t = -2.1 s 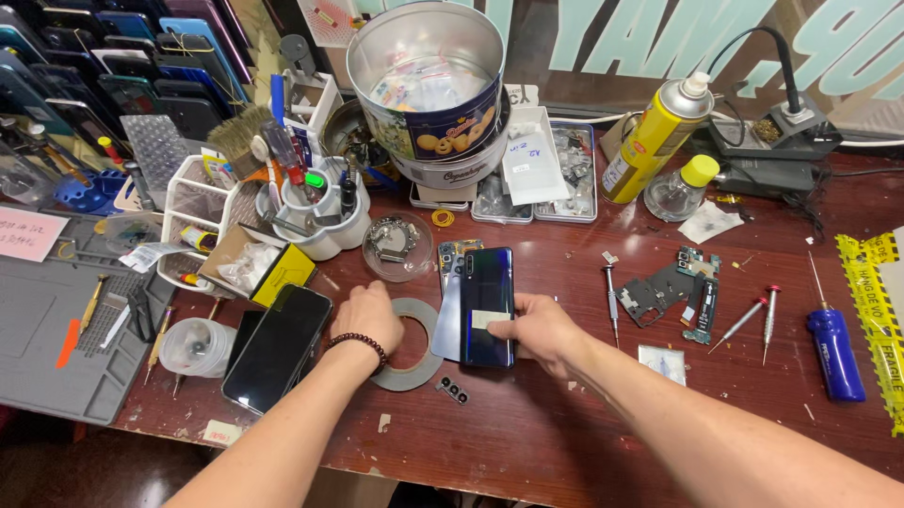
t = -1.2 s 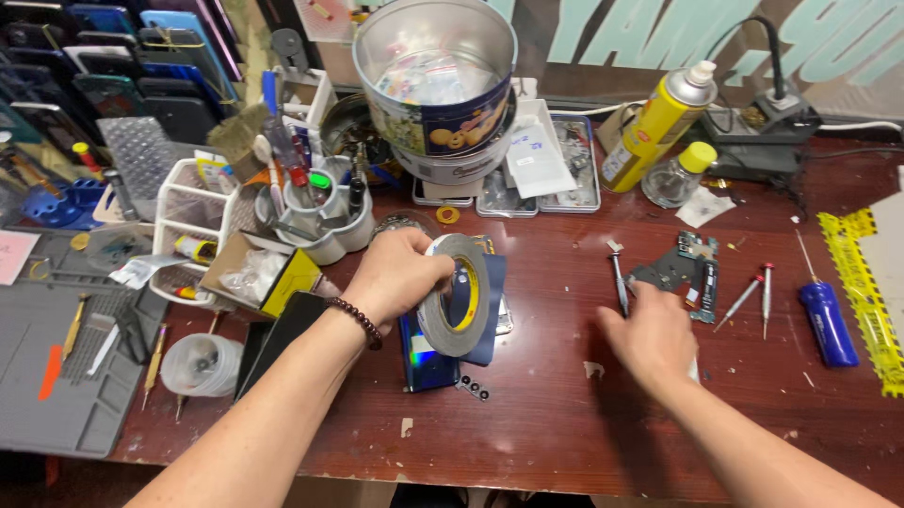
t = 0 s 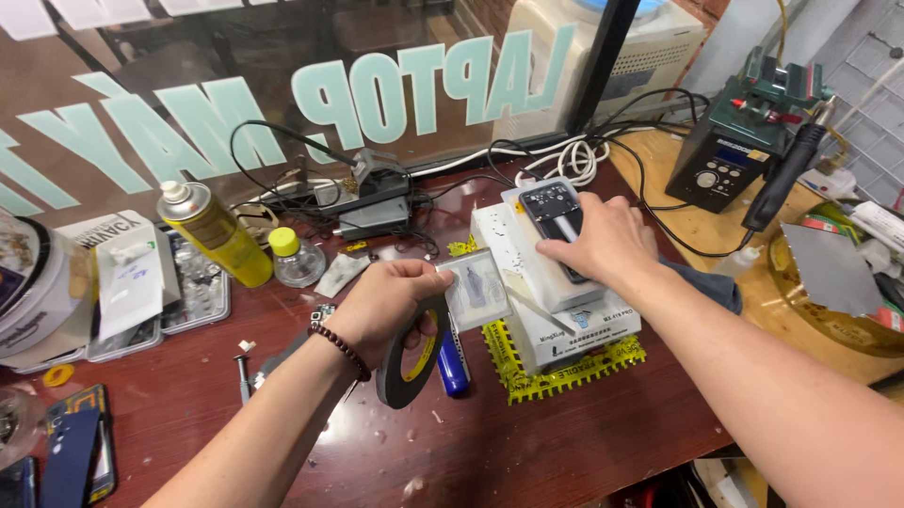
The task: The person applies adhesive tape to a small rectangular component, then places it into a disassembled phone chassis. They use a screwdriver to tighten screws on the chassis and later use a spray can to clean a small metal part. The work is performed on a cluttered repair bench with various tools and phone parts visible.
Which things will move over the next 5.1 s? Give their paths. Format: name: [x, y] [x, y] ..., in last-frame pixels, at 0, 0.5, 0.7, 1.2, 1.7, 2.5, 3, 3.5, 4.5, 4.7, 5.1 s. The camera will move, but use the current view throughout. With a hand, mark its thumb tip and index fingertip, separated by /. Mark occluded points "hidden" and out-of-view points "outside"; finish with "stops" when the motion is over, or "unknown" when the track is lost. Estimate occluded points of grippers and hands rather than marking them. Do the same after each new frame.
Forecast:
grey tape roll with yellow core: [411, 353] [448, 338] [477, 323] [503, 318] [500, 307] [495, 315] [478, 289] [541, 187] [586, 160] [572, 162] [571, 160]
flat silver rectangular battery: [473, 289] [519, 288] [541, 258] [569, 247] [562, 236] [546, 218] [553, 195] [615, 195] stops
black phone chassis: [559, 226] [563, 206] [595, 191] [663, 147] [652, 172] [773, 154] stops
left hand: [452, 279]/[444, 296] [500, 264]/[498, 280] [515, 244]/[514, 263] [524, 243]/[527, 256] [524, 234]/[520, 248] [494, 234]/[497, 243] [478, 199]/[488, 220] [485, 104]/[542, 125] [580, 127]/[602, 112] [543, 117]/[575, 107] [567, 136]/[574, 118]
right hand: [546, 252]/[585, 204] [549, 247]/[567, 197] [557, 228]/[561, 172] [558, 219]/[549, 170] [603, 224]/[613, 175] [548, 219]/[554, 215] [540, 186]/[527, 187] [539, 165]/[529, 141] [597, 116]/[584, 89] [588, 114]/[565, 114] [602, 111]/[584, 95]

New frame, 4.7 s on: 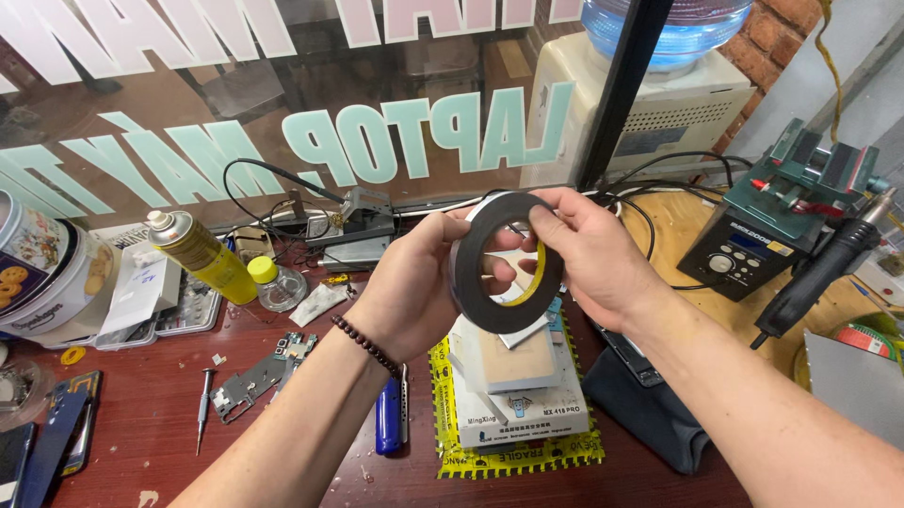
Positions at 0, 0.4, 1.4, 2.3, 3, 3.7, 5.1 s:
grey tape roll with yellow core: [506, 264] [501, 263] [431, 286] [426, 394] [440, 305] [446, 301] [506, 385]
flat silver rectangular battery: [523, 326] [523, 326] [523, 326] [501, 279] [497, 290] stops
left hand: [461, 220]/[504, 211] [491, 240]/[517, 216] [462, 282]/[436, 250] [485, 383]/[481, 365] [465, 307]/[452, 252] [468, 314]/[440, 256] [492, 302]/[509, 324]
right hand: [538, 211]/[518, 206] [540, 216]/[523, 196] [510, 308]/[495, 243] [500, 265]/[502, 252] [475, 271]/[463, 237] [465, 283]/[455, 255] [491, 263]/[490, 242]

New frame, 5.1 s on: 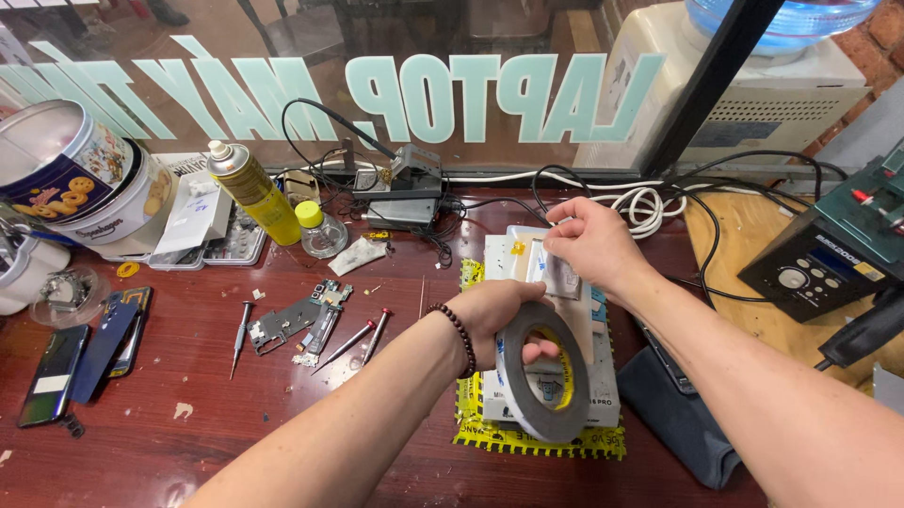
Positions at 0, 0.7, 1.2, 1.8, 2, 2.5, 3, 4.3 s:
grey tape roll with yellow core: [542, 373] [558, 374] [560, 372] [564, 365] [564, 364] [565, 362] [549, 364] [553, 369]
left hand: [540, 286]/[554, 311] [545, 293]/[555, 309] [544, 294]/[558, 309] [541, 294]/[554, 308] [540, 293]/[552, 305] [540, 292]/[552, 305] [535, 292]/[523, 320] [527, 321]/[502, 330]
right hand: [545, 244]/[547, 222] [541, 243]/[543, 221] [539, 244]/[544, 222] [538, 249]/[541, 222] [538, 255]/[538, 221] [536, 266]/[542, 227] [532, 262]/[546, 238] [594, 333]/[601, 333]

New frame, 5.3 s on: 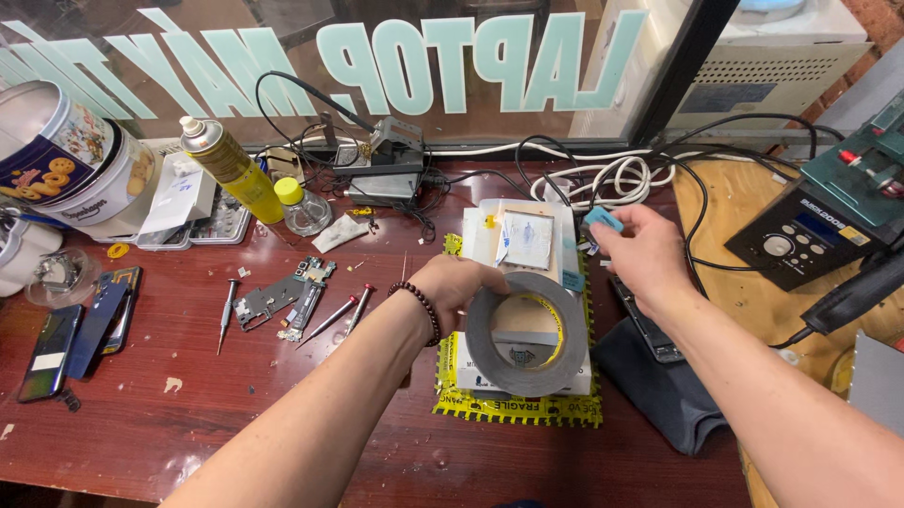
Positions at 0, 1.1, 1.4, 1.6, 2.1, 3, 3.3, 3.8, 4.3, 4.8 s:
grey tape roll with yellow core: [524, 333] [513, 323] [512, 319] [498, 315] [465, 316] [560, 344] [574, 341] stops
small blue razor blade: [602, 222] [509, 237] [509, 237] [510, 237] [585, 276] [576, 279] hidden hidden hidden hidden
left hand: [505, 285]/[502, 283] [501, 254]/[492, 270] [498, 259]/[494, 273] [483, 255]/[487, 269] [472, 243]/[487, 256] [547, 261]/[571, 281] [552, 268]/[567, 276] [545, 271]/[559, 279] [546, 271]/[560, 281] [545, 274]/[560, 288]
right hand: [590, 232]/[594, 230] [507, 245]/[517, 238] [507, 248]/[514, 242] [509, 248]/[516, 242] [587, 275]/[582, 268] [564, 234]/[564, 237] [552, 226]/[556, 225] [551, 226]/[557, 224] [550, 226]/[556, 223] [542, 248]/[552, 219]

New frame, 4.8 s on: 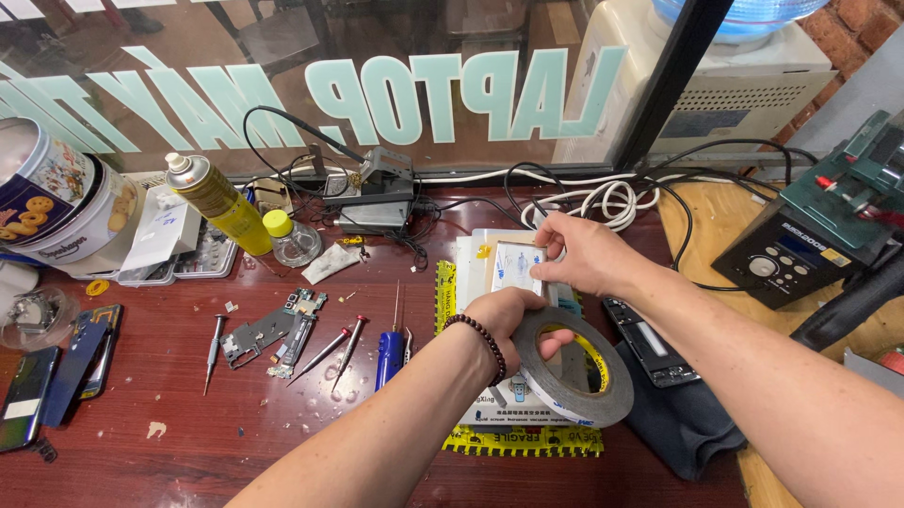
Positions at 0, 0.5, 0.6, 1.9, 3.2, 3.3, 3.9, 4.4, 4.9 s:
grey tape roll with yellow core: [572, 367] [565, 365] [563, 364] [551, 368] [547, 369] [547, 368] [548, 370] [549, 364] [482, 369]
small blue razor blade: hidden hidden hidden [570, 308] [538, 268] [537, 269] [537, 271] [539, 274] [579, 290]
left hand: [539, 300]/[554, 313] [532, 294]/[553, 313] [532, 295]/[554, 314] [534, 296]/[549, 313] [534, 292]/[550, 306] [534, 293]/[552, 305] [535, 296]/[552, 308] [529, 290]/[541, 303] [489, 295]/[510, 299]
right hand: [535, 275]/[544, 246] [532, 264]/[539, 247] [537, 252]/[540, 251] [563, 320]/[574, 309] [539, 276]/[536, 271] [539, 277]/[538, 274] [537, 280]/[540, 280] [540, 283]/[545, 282] [580, 291]/[577, 281]

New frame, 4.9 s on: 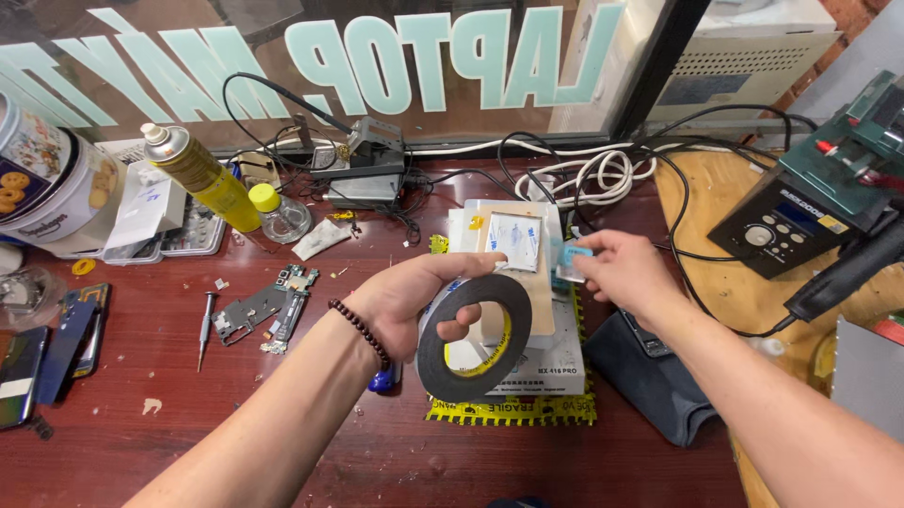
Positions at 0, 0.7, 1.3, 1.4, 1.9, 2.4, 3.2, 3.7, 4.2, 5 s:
grey tape roll with yellow core: [473, 337] [509, 285] [249, 349] [190, 392] [189, 412] stops
flat silver rectangular battery: [513, 241] [513, 241] [513, 241] [513, 241] [513, 241] [513, 247] [519, 223] [518, 225] [516, 258] [498, 239]
small blue razor blade: [573, 260] [566, 270] [557, 282] stops
left hand: [481, 264]/[502, 268] [474, 212]/[494, 238] [288, 348]/[248, 316] [254, 381]/[211, 352] [281, 344]/[265, 322] [497, 237]/[491, 237] [512, 221]/[512, 217] [503, 221]/[520, 216] [502, 247]/[518, 244] [485, 213]/[497, 222]
right hand: [574, 262]/[572, 252] [529, 235]/[510, 234] [526, 200]/[520, 188] [524, 203]/[520, 192] [558, 232]/[556, 218] [542, 246]/[544, 239] [534, 218]/[535, 189] [522, 219]/[530, 181] [520, 215]/[520, 223] [521, 225]/[541, 181]

